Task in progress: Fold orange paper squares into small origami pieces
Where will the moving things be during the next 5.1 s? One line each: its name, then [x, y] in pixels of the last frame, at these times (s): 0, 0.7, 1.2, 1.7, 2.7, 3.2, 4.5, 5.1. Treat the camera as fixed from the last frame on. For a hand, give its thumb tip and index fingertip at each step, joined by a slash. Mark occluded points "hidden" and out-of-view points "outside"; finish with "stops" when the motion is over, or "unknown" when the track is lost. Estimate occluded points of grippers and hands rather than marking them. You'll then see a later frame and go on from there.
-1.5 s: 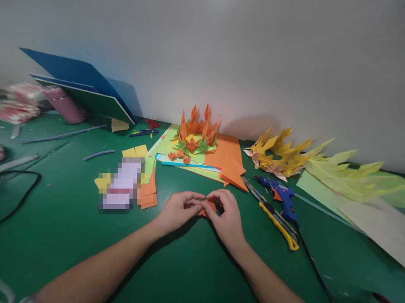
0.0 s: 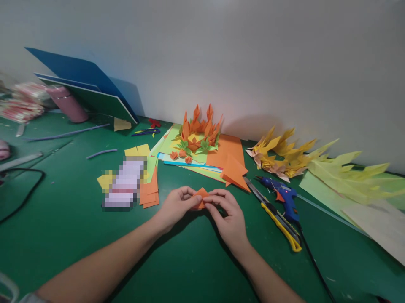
left hand: [207, 197]/[197, 198] [207, 196]/[206, 195] [211, 201]/[209, 201] [214, 208]/[210, 203] [202, 195]/[201, 193] [204, 198]/[198, 191] [208, 202]/[202, 197] [203, 201]/[200, 202]
right hand: [208, 202]/[202, 202] [206, 204]/[202, 204] [209, 204]/[209, 209] [211, 205]/[213, 209] [209, 202]/[204, 200] [204, 210]/[206, 202] [205, 206]/[206, 200] [211, 201]/[209, 201]

